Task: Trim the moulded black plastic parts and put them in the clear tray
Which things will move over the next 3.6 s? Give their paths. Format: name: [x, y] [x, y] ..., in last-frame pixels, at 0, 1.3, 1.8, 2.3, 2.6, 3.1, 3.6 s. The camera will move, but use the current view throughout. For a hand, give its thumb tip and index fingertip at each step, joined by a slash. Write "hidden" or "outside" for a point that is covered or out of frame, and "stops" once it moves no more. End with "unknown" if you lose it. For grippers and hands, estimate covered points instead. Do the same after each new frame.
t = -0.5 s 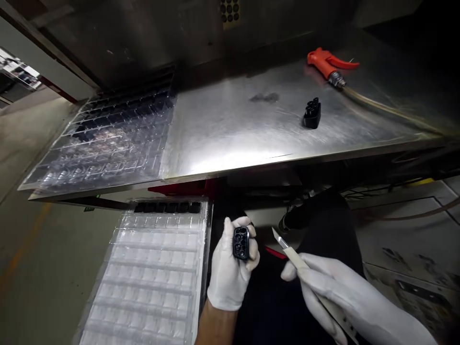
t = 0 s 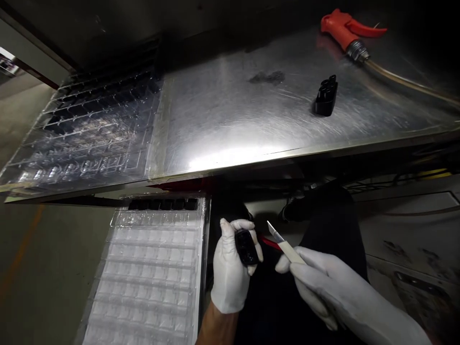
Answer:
white-handled trimming knife: [296, 259] hidden hidden [382, 234] [297, 256] [303, 253] hidden
black moulded plastic part: [246, 247] [187, 133] stops
black moulded plastic part: [326, 97] [326, 97] [318, 136] [308, 195] [260, 229] [270, 245] [263, 252]
left hand: [222, 222]/[252, 228] [200, 125]/[185, 102] [365, 83]/[339, 79] [300, 165]/[305, 176] [226, 219]/[257, 217] [259, 230]/[274, 235] [248, 220]/[271, 230]

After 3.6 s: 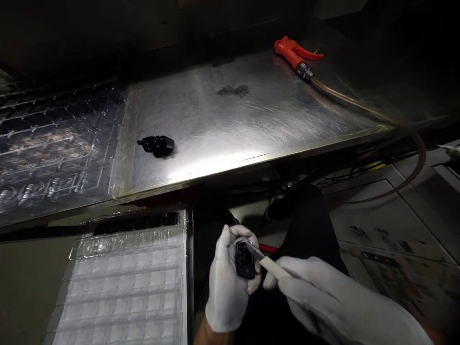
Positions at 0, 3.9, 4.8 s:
white-handled trimming knife: hidden [249, 270] [246, 279]
black moulded plastic part: [244, 260] [220, 244] [220, 248]
left hand: [227, 229]/[250, 236] [190, 218]/[223, 228] [192, 222]/[225, 232]

